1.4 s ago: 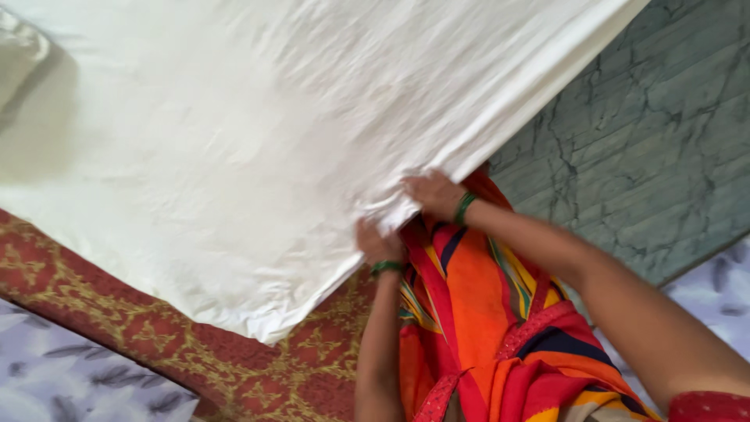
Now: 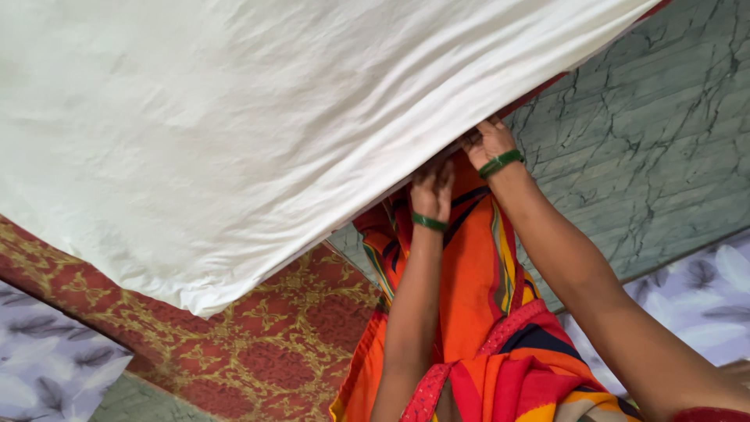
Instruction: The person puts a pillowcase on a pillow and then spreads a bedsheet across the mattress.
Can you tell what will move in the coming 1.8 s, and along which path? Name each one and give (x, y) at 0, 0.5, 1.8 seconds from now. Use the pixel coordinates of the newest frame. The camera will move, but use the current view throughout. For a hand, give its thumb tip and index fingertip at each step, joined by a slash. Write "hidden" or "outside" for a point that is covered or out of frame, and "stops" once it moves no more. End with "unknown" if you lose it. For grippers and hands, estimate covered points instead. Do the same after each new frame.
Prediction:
white bedsheet: (240, 111) (242, 120) (252, 125)
left hand: (433, 173)/(427, 161) (431, 179)/(435, 169) (395, 139)/(418, 151)
right hand: (475, 115)/(475, 108) (499, 130)/(490, 122) (474, 160)/(479, 148)

